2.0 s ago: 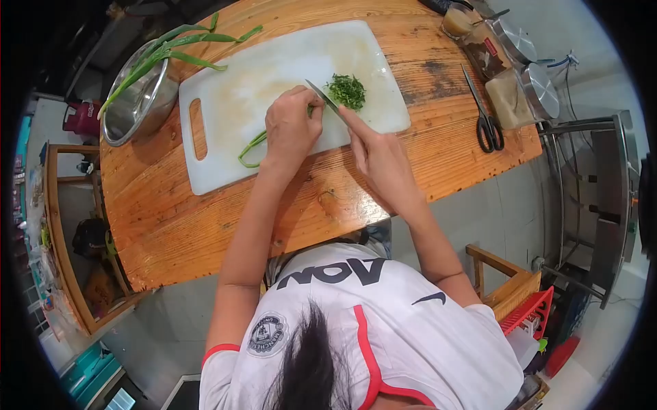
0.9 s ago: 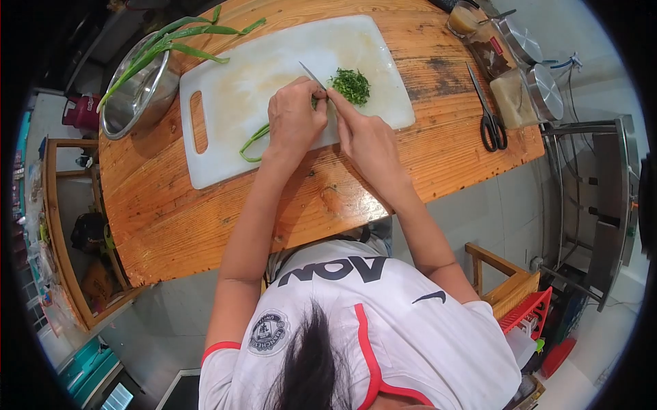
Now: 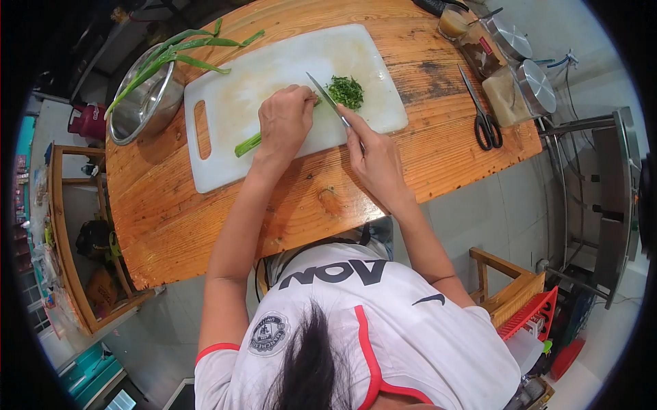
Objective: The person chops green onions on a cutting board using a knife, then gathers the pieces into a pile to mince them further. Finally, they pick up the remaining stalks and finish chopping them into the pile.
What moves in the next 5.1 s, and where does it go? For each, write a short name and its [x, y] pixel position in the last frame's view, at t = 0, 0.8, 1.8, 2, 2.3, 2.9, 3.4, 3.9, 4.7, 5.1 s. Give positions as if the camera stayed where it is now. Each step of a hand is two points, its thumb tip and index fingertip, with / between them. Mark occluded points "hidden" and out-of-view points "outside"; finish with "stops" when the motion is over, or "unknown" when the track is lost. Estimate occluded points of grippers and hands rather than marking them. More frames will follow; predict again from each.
right hand: [349, 133]/[343, 107] [354, 128]/[351, 105] [346, 135]/[339, 113] [342, 129]/[337, 109] [358, 131]/[351, 111] [350, 137]/[344, 113] [343, 137]/[338, 116] [338, 134]/[333, 110] [345, 140]/[340, 120] [337, 141]/[332, 121]

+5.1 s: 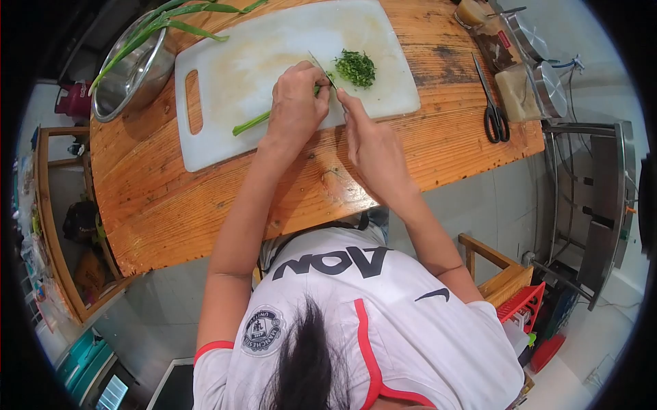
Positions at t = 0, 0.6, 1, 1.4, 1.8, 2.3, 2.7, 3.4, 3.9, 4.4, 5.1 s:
right hand: [346, 120]/[342, 97] [340, 120]/[340, 95] [343, 126]/[338, 86] [349, 110]/[349, 84] [339, 120]/[338, 90] [358, 107]/[354, 83] [342, 123]/[339, 86] [354, 113]/[352, 84] [343, 115]/[340, 83] [353, 115]/[351, 84] [353, 124]/[349, 91]

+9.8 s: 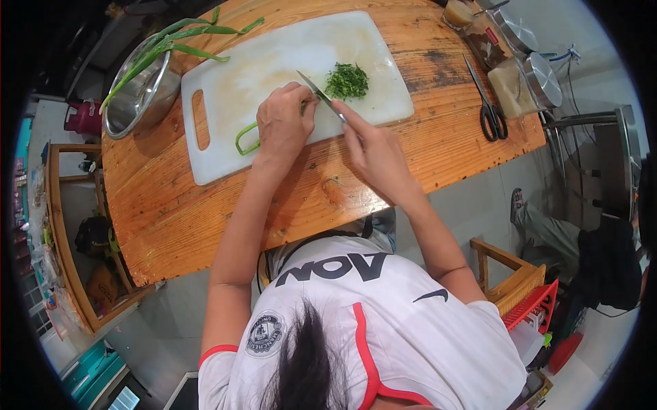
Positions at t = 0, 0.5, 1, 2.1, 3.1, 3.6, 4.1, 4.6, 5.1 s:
small kitchen knife: [326, 100] [323, 99] [332, 109] [318, 97] [341, 108] [327, 105] [347, 97] [354, 96] [344, 108]
folded green onion stalks: [269, 125] [269, 126] [268, 127] [269, 128] [269, 127] [269, 128] [252, 140] [248, 142] [246, 136]
left hand: [312, 100]/[311, 99] [315, 99]/[311, 98] [313, 99]/[311, 99] [312, 100]/[311, 97] [312, 101]/[309, 97] [311, 100]/[310, 97] [296, 125]/[294, 121] [287, 126]/[285, 119] [283, 125]/[284, 118]
right hand: [344, 130]/[337, 101] [343, 132]/[336, 105] [351, 141]/[343, 113] [337, 125]/[327, 99] [364, 138]/[355, 113] [347, 129]/[338, 104] [364, 126]/[357, 104] [370, 126]/[366, 102] [360, 130]/[368, 115]

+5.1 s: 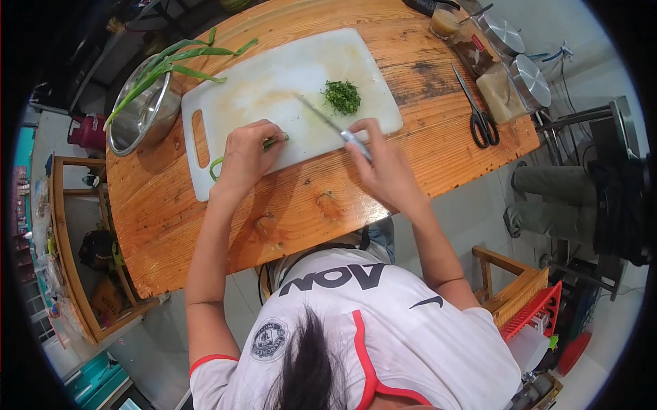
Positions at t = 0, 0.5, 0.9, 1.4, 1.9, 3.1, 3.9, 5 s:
small kitchen knife: [334, 125] [326, 145] [336, 129] [303, 141] [302, 142] [332, 119] stops
folded green onion stalks: [243, 155] [234, 151] [206, 160] [225, 153] [236, 147] [266, 135] [276, 126] [277, 132]
left hand: [277, 144]/[278, 137] [271, 140]/[265, 133] [214, 124]/[205, 125] [241, 118]/[229, 118] [260, 115]/[250, 114] [306, 120]/[305, 114] [316, 115]/[313, 110] [321, 113]/[320, 111]
right hand: [349, 146]/[357, 131] [348, 164]/[354, 148] [352, 147]/[358, 134] [323, 157]/[329, 143] [320, 159]/[319, 140] [346, 145]/[341, 119] [354, 142]/[346, 115] [354, 148]/[345, 120]

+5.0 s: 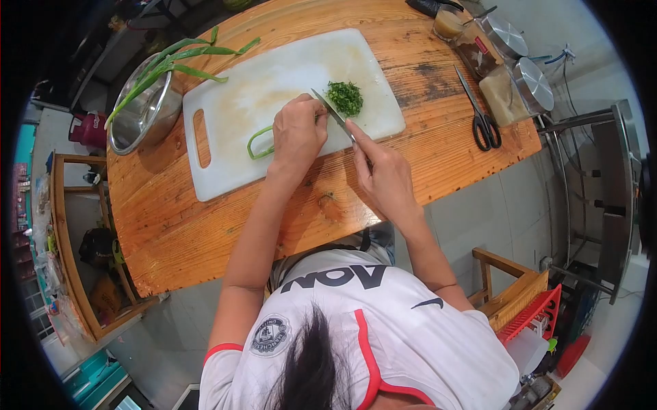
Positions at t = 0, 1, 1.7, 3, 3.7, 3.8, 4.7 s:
small kitchen knife: [339, 119] [343, 115] [341, 105] [335, 108] [332, 111] [342, 115] [332, 116]
right hand: [356, 150]/[348, 122] [359, 142]/[354, 116] [360, 136]/[353, 109] [352, 137]/[347, 114] [352, 138]/[346, 114] [358, 140]/[352, 118] [351, 147]/[345, 121]

